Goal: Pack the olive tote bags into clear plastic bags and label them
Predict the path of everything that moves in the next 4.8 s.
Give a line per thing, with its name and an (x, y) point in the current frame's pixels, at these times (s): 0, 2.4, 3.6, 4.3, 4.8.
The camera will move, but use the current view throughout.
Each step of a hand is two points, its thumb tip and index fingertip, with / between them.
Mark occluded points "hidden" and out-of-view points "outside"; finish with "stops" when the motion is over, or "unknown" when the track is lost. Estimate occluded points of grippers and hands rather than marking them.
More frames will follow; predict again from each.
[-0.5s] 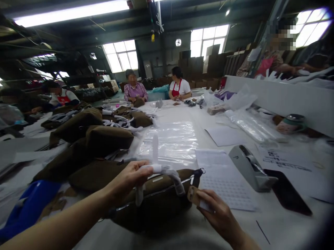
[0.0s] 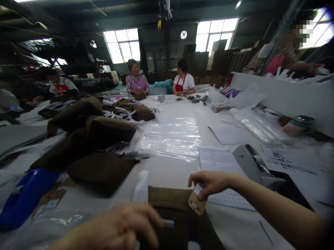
olive tote bag: (177, 222) (176, 190) (180, 193) stops
clear plastic bag: (170, 140) (170, 140) (168, 147) (170, 140) (174, 143)
left hand: (146, 208)/(151, 208) (173, 189)/(172, 177) (148, 155)/(150, 155) (157, 156)/(159, 159) (158, 148)/(154, 153)
right hand: (203, 198)/(190, 186) (179, 187)/(173, 179) (185, 158)/(183, 154) (181, 153)/(182, 151) (203, 147)/(198, 146)

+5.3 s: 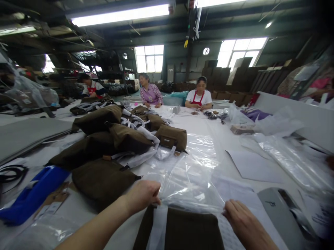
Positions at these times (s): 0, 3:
clear plastic bag: (189, 187) outside
left hand: (159, 200)/(154, 199) outside

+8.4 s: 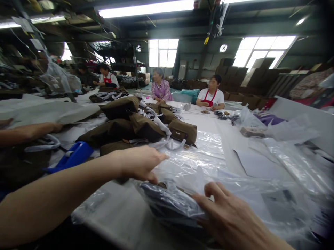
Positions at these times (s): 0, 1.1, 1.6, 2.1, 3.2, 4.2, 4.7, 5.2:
olive tote bag: (177, 208) (181, 201) (185, 203) (190, 204) (186, 185) (185, 177) stops
clear plastic bag: (188, 200) (184, 188) (188, 190) (193, 191) (183, 202) (178, 189) stops
white sheet of label stickers: (262, 240) (262, 240) (262, 240) (262, 240) (262, 240) (241, 209) stops
left hand: (157, 177)/(165, 163) (129, 134)/(134, 129) (129, 137)/(137, 123) (138, 152)/(143, 154) (147, 199)/(147, 207) (230, 195)/(227, 197) (236, 192)/(233, 193) (240, 196)/(239, 198)

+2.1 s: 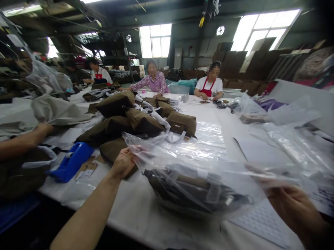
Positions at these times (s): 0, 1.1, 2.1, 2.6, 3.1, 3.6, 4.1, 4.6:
olive tote bag: (193, 192) (188, 175) (187, 168) (187, 168) (187, 168) (187, 168) (187, 168) (187, 174)
clear plastic bag: (196, 181) (186, 190) (181, 179) (181, 179) (181, 179) (181, 179) (181, 179) (187, 184)
white sheet of label stickers: (264, 221) (264, 221) (247, 192) (248, 189) (249, 189) (249, 191) (243, 198) (243, 198)
small white label sticker: hidden hidden hidden hidden hidden (243, 188) (238, 170) (168, 149)
left hand: (137, 147)/(142, 149) (152, 192)/(152, 199) (232, 180)/(229, 183) (237, 178)/(234, 179) (241, 181)/(241, 182) (234, 174)/(235, 180) (225, 190)/(230, 182) (176, 167)/(174, 158)

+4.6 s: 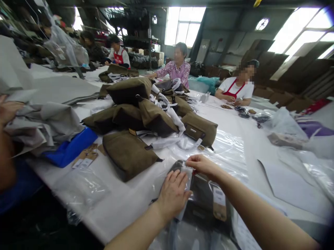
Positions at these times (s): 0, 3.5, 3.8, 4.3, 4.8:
olive tote bag: (198, 198) (223, 193) (204, 197) (202, 199) (212, 206)
clear plastic bag: (196, 208) (214, 191) (193, 206) (194, 208) (200, 212)
left hand: (191, 192)/(189, 177) (160, 185)/(163, 189) (151, 223)/(152, 220) (152, 215)/(153, 215) (189, 199)/(188, 197)

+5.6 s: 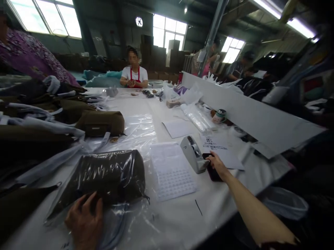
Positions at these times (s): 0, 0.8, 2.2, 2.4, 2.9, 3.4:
olive tote bag: (107, 179) (102, 182) (107, 190) (107, 211) (115, 202) (111, 197)
clear plastic bag: (110, 196) (110, 206) (109, 204) (110, 225) (116, 214) (111, 211)
piece of clear tape: (206, 160) (161, 174) hidden hidden hidden hidden
left hand: (100, 200)/(94, 194) (97, 204)/(81, 200) outside outside (112, 239)/(108, 218) (108, 230)/(105, 214)
right hand: (210, 156)/(211, 152) (160, 174)/(166, 178) (139, 228)/(145, 229) (131, 243)/outside (134, 240)/(143, 243) (208, 165)/(211, 162)

